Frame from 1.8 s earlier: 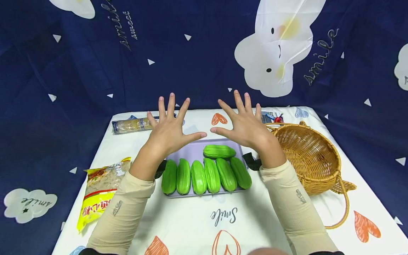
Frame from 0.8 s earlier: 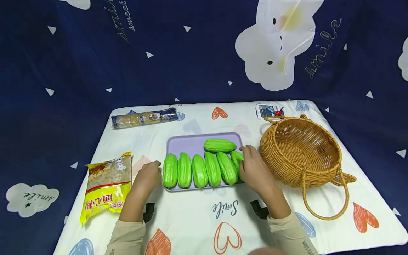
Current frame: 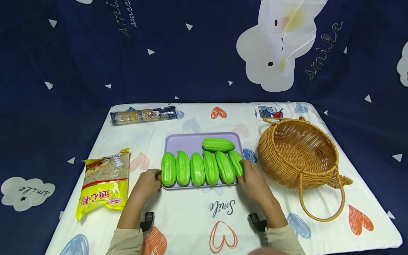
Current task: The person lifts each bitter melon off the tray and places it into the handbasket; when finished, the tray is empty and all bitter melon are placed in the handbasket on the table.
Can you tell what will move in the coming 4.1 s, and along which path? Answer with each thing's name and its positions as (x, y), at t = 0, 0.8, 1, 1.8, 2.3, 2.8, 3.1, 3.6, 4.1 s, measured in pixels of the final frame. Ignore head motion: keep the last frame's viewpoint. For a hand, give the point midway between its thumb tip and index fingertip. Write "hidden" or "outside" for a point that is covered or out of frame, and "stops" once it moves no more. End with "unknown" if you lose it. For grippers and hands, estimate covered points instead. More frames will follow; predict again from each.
green bitter melon: (237, 163) (275, 135) (285, 135) (289, 147) (292, 154) stops
green bitter melon: (225, 168) (225, 168) (225, 168) (225, 168) (223, 165) (224, 166) (224, 166) (240, 150) (286, 132)
right hand: (236, 169) (273, 145) (283, 144) (265, 148) (218, 171) (220, 170) (222, 171) (238, 158) (282, 142)

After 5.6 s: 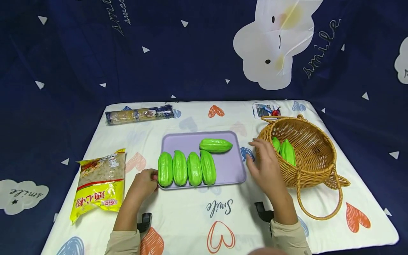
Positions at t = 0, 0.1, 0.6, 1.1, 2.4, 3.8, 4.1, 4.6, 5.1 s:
green bitter melon: (208, 168) (208, 168) (207, 167) (210, 164) (280, 130) (277, 147) stops
green bitter melon: (194, 169) (194, 169) (194, 169) (194, 169) (194, 169) (194, 169) (194, 168) (196, 167) (202, 161)
right hand: (245, 151) (229, 157) (198, 174) (206, 172) (274, 142) (222, 156) (188, 175) (190, 175) (199, 169)

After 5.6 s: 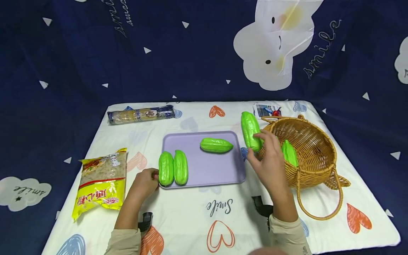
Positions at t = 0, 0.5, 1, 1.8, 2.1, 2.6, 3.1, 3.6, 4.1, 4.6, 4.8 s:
green bitter melon: (251, 131) (283, 133) (283, 135) (283, 145) stops
green bitter melon: (181, 168) (181, 168) (181, 168) (181, 168) (181, 168) (180, 167) (181, 165) (204, 147) (271, 128) (291, 135) (291, 137)
right hand: (248, 144) (279, 143) (279, 144) (235, 151) (192, 169) (173, 178) (178, 174) (204, 159) (269, 141) (288, 145) (287, 146)

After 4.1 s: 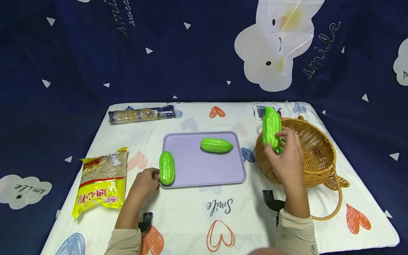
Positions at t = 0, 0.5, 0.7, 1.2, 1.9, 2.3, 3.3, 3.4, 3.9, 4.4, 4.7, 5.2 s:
green bitter melon: (272, 128) (291, 135) (291, 138) (293, 147) (295, 161) (295, 161) (295, 161) (295, 161) (295, 161) hidden hidden hidden
green bitter melon: (167, 168) (167, 168) (167, 168) (167, 168) (167, 168) (167, 168) (168, 165) (169, 165) (194, 151) (265, 129) (289, 132) (292, 140)
right hand: (269, 141) (288, 145) (287, 147) (284, 146) (185, 165) (163, 176) (164, 172) (166, 171) (193, 158) (264, 142) (286, 142) (289, 147)

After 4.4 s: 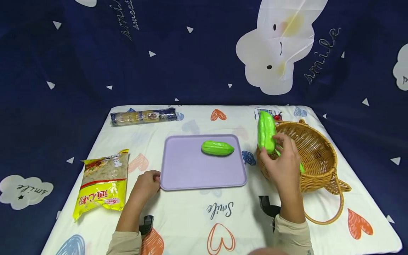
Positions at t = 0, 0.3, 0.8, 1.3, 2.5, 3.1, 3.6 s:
green bitter melon: (266, 132) (290, 135) (293, 142) (282, 149) (282, 149) (282, 149) hidden
green bitter melon: (217, 148) (217, 148) (217, 148) (217, 148) (215, 148) (218, 144) (273, 129)
right hand: (265, 144) (287, 145) (290, 150) (267, 144) (216, 152) (221, 150) (271, 140)

